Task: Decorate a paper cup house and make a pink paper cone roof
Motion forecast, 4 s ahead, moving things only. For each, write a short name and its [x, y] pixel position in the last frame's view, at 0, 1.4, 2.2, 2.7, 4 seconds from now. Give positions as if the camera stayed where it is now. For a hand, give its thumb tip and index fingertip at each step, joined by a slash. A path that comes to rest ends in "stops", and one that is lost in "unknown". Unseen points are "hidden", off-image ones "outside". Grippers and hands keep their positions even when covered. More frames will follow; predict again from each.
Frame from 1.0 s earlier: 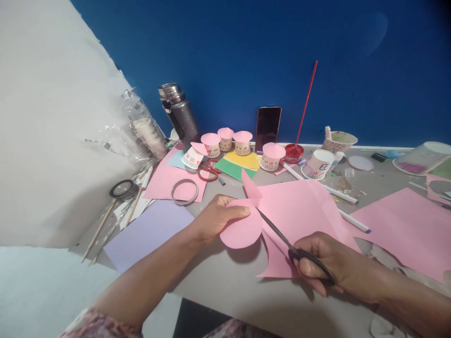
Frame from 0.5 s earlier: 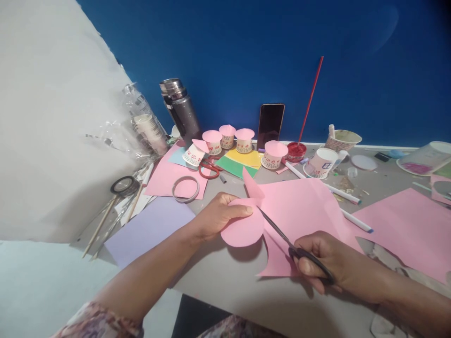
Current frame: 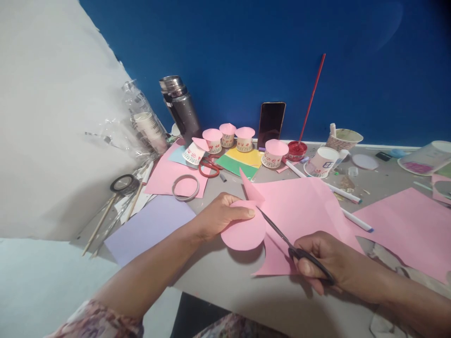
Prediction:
black scissors: [290, 247] [291, 251] [290, 257] [292, 261] [293, 269]
pink paper circle: [243, 226] [241, 234] [241, 247] [239, 254] [236, 265]
pink paper sheet with a corner cut out: [300, 215] [295, 218] [290, 217] [288, 218] [287, 220]
left hand: [257, 215]/[246, 225] [258, 224]/[248, 230] [259, 240]/[249, 244] [258, 249]/[241, 250] [255, 265]/[239, 259]
right hand: [290, 273]/[311, 283] [288, 276]/[310, 283] [289, 282]/[309, 288] [292, 291]/[308, 293] [299, 301]/[313, 304]

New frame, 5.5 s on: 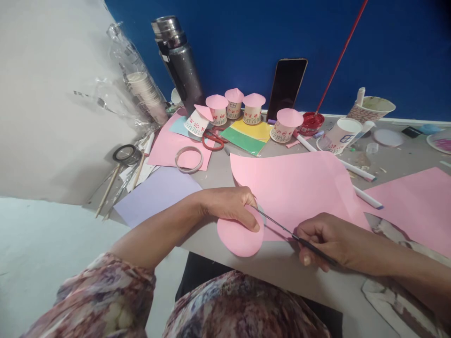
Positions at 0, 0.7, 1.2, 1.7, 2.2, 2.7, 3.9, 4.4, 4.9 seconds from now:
black scissors: [294, 236] [317, 202] [348, 183] [337, 178] [348, 173] [343, 175] [341, 173] [335, 183] [337, 176]
pink paper circle: [240, 232] [241, 229] [307, 199] [301, 182] [306, 179] [305, 181] [303, 180] [305, 181] [310, 183]
pink paper sheet with a corner cut out: [293, 191] [288, 221] stops
left hand: [259, 233]/[244, 227] [264, 224]/[267, 211] [315, 172]/[302, 188] [308, 186]/[295, 187] [284, 149]/[284, 182] [295, 165]/[284, 189] [286, 194]/[301, 173] [297, 190]/[303, 188] [306, 184]/[294, 173]
right hand: [293, 260]/[307, 266] [305, 219]/[329, 228] [325, 205]/[332, 201] [315, 195]/[325, 197] [322, 187]/[331, 190] [322, 190]/[330, 193] [317, 188]/[325, 192] [313, 199]/[313, 179] [316, 193]/[316, 183]

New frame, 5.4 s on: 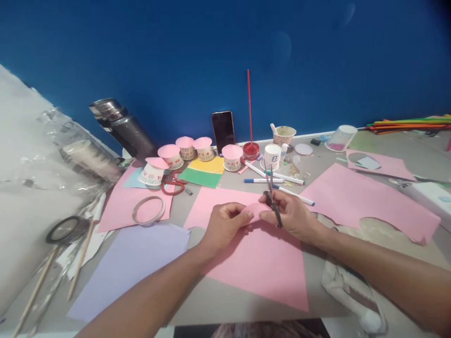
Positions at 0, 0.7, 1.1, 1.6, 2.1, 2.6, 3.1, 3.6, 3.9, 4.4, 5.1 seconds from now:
black scissors: [271, 195] [268, 197] [272, 199] [285, 197] [282, 194] [290, 178] [278, 193] [276, 195] [275, 195] [274, 197] [273, 199]
left hand: [258, 213]/[252, 221] [259, 214]/[250, 224] [260, 216]/[250, 225] [263, 217]/[252, 229] [258, 216]/[249, 229] stops
right hand: [260, 216]/[261, 205] [260, 216]/[262, 207] [263, 212]/[264, 205] [267, 212]/[271, 204] [264, 213]/[269, 204] [275, 193]/[276, 189] [269, 215]/[270, 205] [270, 218]/[270, 209] [271, 219]/[270, 210] [268, 220]/[269, 211] [266, 222]/[270, 214]

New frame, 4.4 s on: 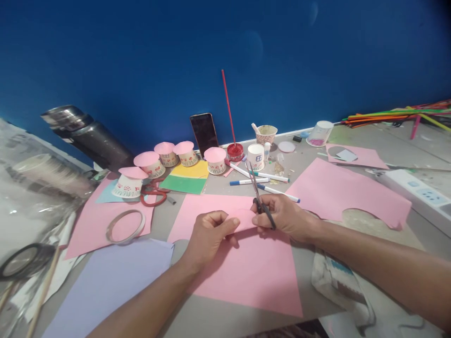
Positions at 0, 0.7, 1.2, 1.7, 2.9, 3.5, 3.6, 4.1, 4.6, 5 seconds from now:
pink paper circle: [242, 220] [243, 220] [242, 221] [241, 221] [234, 215] [240, 221] stops
left hand: [240, 219]/[232, 235] [242, 219]/[233, 235] [243, 222]/[231, 236] [243, 221]/[230, 235] [231, 215]/[224, 235] [242, 219]/[232, 240] [243, 220]/[231, 241] [245, 225]/[234, 241] stops
right hand: [254, 225]/[255, 214] [252, 227]/[256, 217] [252, 228]/[256, 219] [253, 226]/[255, 218] [261, 215]/[269, 218] [252, 231]/[257, 222] [251, 230]/[257, 222] [252, 226]/[258, 222] [251, 230]/[257, 226] [251, 228]/[260, 222]

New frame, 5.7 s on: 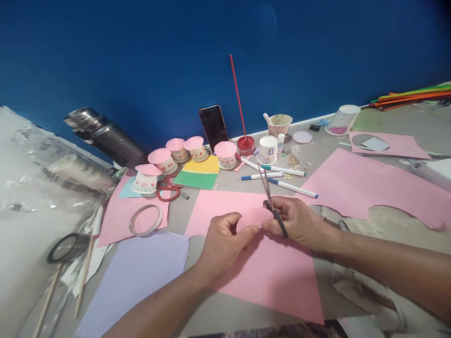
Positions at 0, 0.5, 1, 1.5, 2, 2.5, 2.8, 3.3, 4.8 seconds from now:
black scissors: [271, 204] [282, 202] [282, 186] [283, 188] [270, 192] [274, 191] [271, 196] [270, 197] [276, 192]
pink paper circle: [254, 221] [259, 216] [260, 214] [263, 219] [258, 230] [254, 226] [255, 227] [256, 226] [264, 224]
left hand: [257, 224]/[242, 242] [259, 224]/[247, 238] [246, 228]/[253, 230] [249, 233]/[258, 208] [263, 218]/[247, 242] [263, 219]/[246, 236] [261, 217]/[250, 236] [259, 215]/[254, 235] [267, 230]/[255, 244]
right hand: [262, 228]/[272, 221] [267, 221]/[273, 215] [266, 210]/[269, 198] [270, 212]/[274, 202] [264, 217]/[265, 205] [267, 218]/[268, 205] [265, 228]/[269, 214] [269, 230]/[267, 217] [267, 220]/[272, 209]

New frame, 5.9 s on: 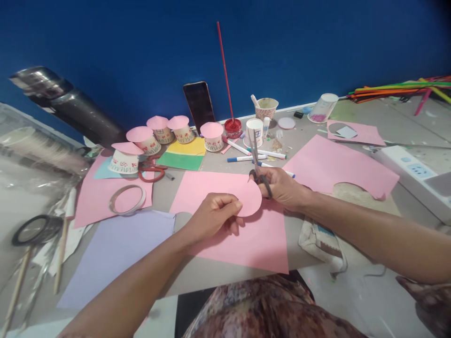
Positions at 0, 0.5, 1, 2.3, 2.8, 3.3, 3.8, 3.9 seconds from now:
black scissors: [256, 171] [250, 182] [253, 180] [253, 178] [255, 177] stops
pink paper circle: [247, 200] [244, 207] [244, 208] [247, 216] [248, 212] [249, 208] stops
left hand: [249, 202]/[233, 219] [241, 190]/[232, 214] [241, 192]/[233, 214] [247, 198]/[233, 216] [253, 203]/[235, 220] [254, 204]/[232, 221] [247, 207]/[236, 225] [248, 207]/[236, 223]
right hand: [250, 196]/[252, 186] [249, 200]/[253, 196] [247, 204]/[248, 195] [248, 202]/[248, 191] [250, 196]/[250, 187] [251, 192]/[252, 185] [251, 195]/[251, 188] [250, 195]/[251, 189]

